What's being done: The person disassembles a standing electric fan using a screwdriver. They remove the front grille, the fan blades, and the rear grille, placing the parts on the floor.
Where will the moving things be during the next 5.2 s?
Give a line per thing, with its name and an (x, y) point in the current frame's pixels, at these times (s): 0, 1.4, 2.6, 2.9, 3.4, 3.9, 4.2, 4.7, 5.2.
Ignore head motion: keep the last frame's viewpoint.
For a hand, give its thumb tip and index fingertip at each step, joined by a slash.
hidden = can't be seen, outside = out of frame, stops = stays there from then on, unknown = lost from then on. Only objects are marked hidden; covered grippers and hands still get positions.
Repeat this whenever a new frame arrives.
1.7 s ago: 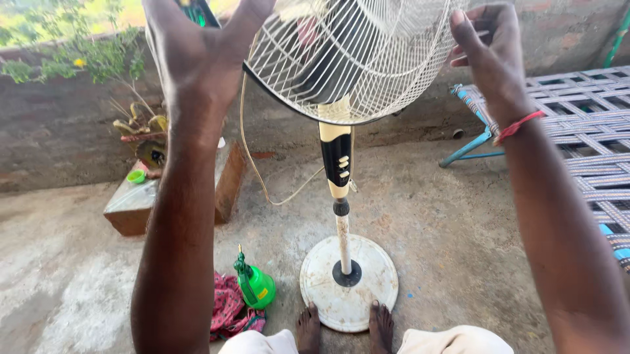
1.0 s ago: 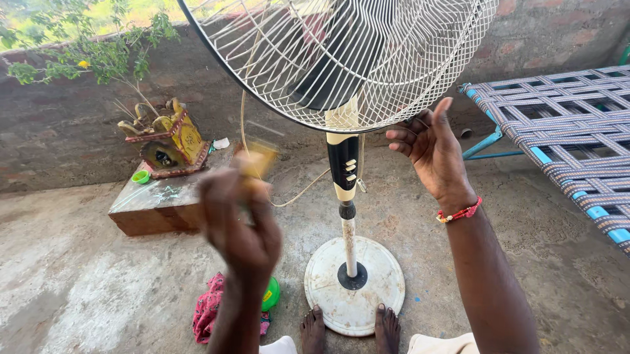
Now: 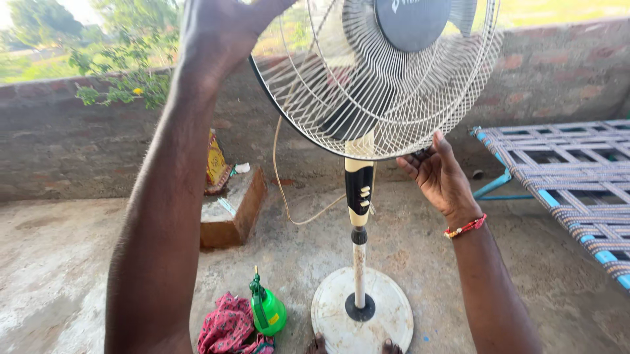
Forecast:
green and yellow screwdriver: hidden (329, 30) (540, 206) (553, 334) (502, 342) (447, 346) (427, 316) (373, 280) (359, 172)
white front fan grille with black centre: (399, 37) (433, 40) (598, 107) (570, 251) (540, 342) (457, 308) stops
black grille rim ring: (372, 47) (400, 46) (469, 95) (469, 95) (469, 95) (469, 95) (469, 95) (383, 109) (491, 74)
left hand: (297, 7)/outside (367, 16)/outside (522, 202)/(483, 143) (554, 299)/(546, 278) (495, 342)/(500, 323) (436, 342)/(443, 335) (421, 319)/(415, 317) (370, 234)/(345, 206) (373, 126)/(336, 81)
right hand: (439, 135)/(416, 136) (464, 138)/(454, 125) (524, 199)/(490, 194) (557, 250)/(518, 236) outside (510, 350)/(520, 342) (492, 292)/(487, 287) (479, 176)/(474, 157) (509, 121)/(526, 97)

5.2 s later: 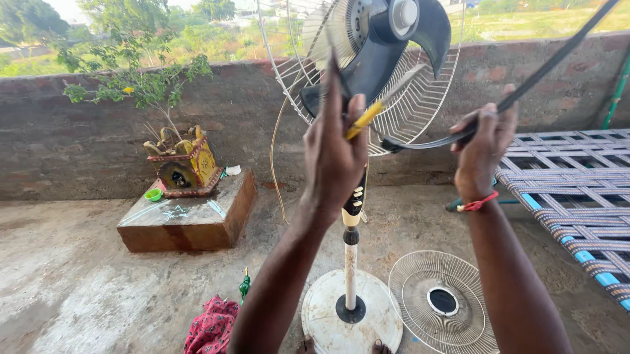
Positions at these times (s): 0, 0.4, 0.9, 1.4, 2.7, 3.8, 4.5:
green and yellow screwdriver: (364, 118) (451, 228) (406, 292) (349, 250) (350, 340) outside outside
black grille rim ring: (472, 59) (511, 152) (446, 282) (441, 288) stops
fan head with rear grille and control column: (366, 113) (366, 113) (366, 113) (353, 137) (315, 135) (303, 134) (304, 133)
black three-blade fan propeller: (392, 29) (392, 29) (392, 29) (330, 119) hidden hidden hidden
white round fan base with pole: (350, 309) (350, 309) (350, 309) (352, 296) (321, 281) stops
left hand: (367, 109)/(332, 66) (448, 224)/(430, 190) (401, 303)/(398, 293) (361, 252)/(341, 241) outside/(349, 342) (313, 200)/(315, 194) (310, 196)/(314, 202)
right hand: (490, 110)/(505, 89) (514, 246)/(515, 239) (478, 330)/(473, 338) (424, 265)/(429, 256) (321, 182)/(326, 168) (312, 187)/(318, 172) (307, 186)/(318, 173)

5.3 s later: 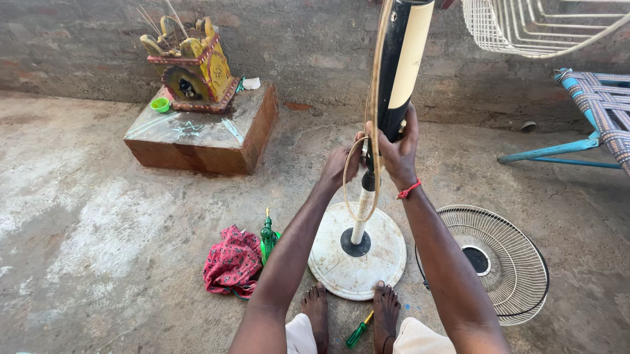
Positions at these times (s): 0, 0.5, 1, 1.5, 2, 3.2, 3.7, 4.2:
fan head with rear grille and control column: (406, 49) (419, 50) (415, 51) (445, 48) (462, 46) (483, 77) (379, 136) (366, 182)
black three-blade fan propeller: hidden hidden hidden hidden hidden (613, 47) (413, 82) (374, 154)
white round fan base with pole: (355, 242) (355, 242) (355, 242) (351, 238) (353, 242) (301, 196) stops
left hand: (360, 138)/(363, 161) (368, 140)/(369, 151) (362, 143)/(368, 163) (387, 190)/(378, 166) (379, 191)/(377, 177) (315, 127)/(294, 114) (402, 179)/(386, 165) (380, 220)/(374, 213)
right hand: (371, 125)/(393, 100) (379, 121)/(402, 103) (378, 120)/(396, 103) (393, 108)/(416, 80) (420, 97)/(450, 73) (438, 159)/(461, 141) (375, 235)/(398, 216) (371, 269)/(395, 254)

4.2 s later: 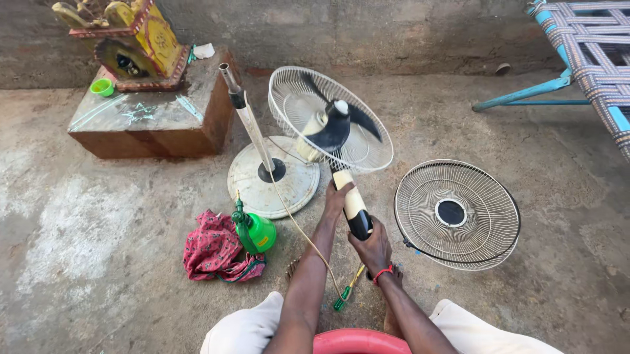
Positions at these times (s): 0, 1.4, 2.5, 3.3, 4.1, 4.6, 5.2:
green and yellow screwdriver: (349, 288) (333, 277) hidden (286, 236) stops
fan head with rear grille and control column: (335, 148) (364, 193) (361, 213) (366, 223) (374, 227) stops
black three-blade fan propeller: (338, 116) (361, 164) (344, 190) (346, 207) (353, 205) stops
left hand: (354, 184)/(347, 177) (325, 294)/(322, 287) (301, 224)/(280, 208) (330, 216)/(316, 201) (357, 207)/(343, 200) (360, 201)/(342, 208) (359, 202)/(343, 206)
right hand: (350, 234)/(371, 215) (394, 267)/(412, 246) (382, 233)/(397, 223) (364, 237)/(367, 231) (353, 233)/(362, 233) stops

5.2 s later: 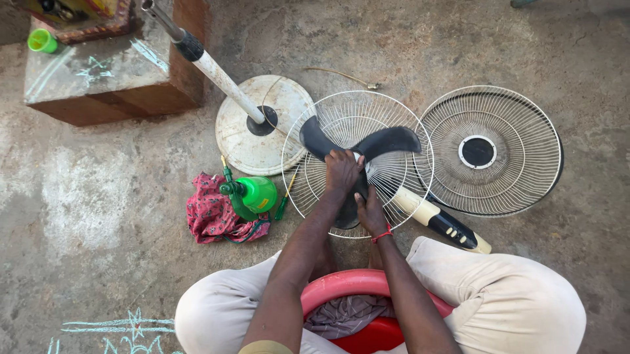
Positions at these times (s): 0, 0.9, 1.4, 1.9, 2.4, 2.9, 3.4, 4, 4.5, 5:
left hand: (363, 157)/(345, 162) (352, 165)/(357, 154) (354, 163)/(356, 154) (352, 164)/(357, 154) (355, 164)/(353, 155) (352, 162)/(355, 155) (351, 162)/(354, 154) (352, 166)/(353, 154) (351, 164)/(353, 154) (356, 166)/(353, 155)
right hand: (357, 194)/(365, 189) (318, 213)/(311, 199) (319, 214)/(311, 188) (367, 210)/(375, 194) (350, 227)/(340, 210) (356, 211)/(357, 201) (364, 199)/(361, 194) (374, 189)/(378, 186) (383, 185)/(383, 177) (366, 195)/(368, 191)

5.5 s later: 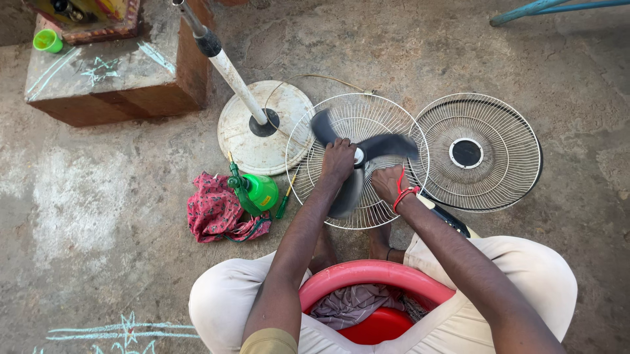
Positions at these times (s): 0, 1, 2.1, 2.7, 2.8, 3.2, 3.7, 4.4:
right hand: (374, 185)/(380, 184) (379, 188)/(390, 180) (395, 174)/(400, 174) (359, 209)/(354, 196) (371, 201)/(373, 193) (366, 190)/(372, 184) (387, 188)/(392, 177) (378, 194)/(379, 194)

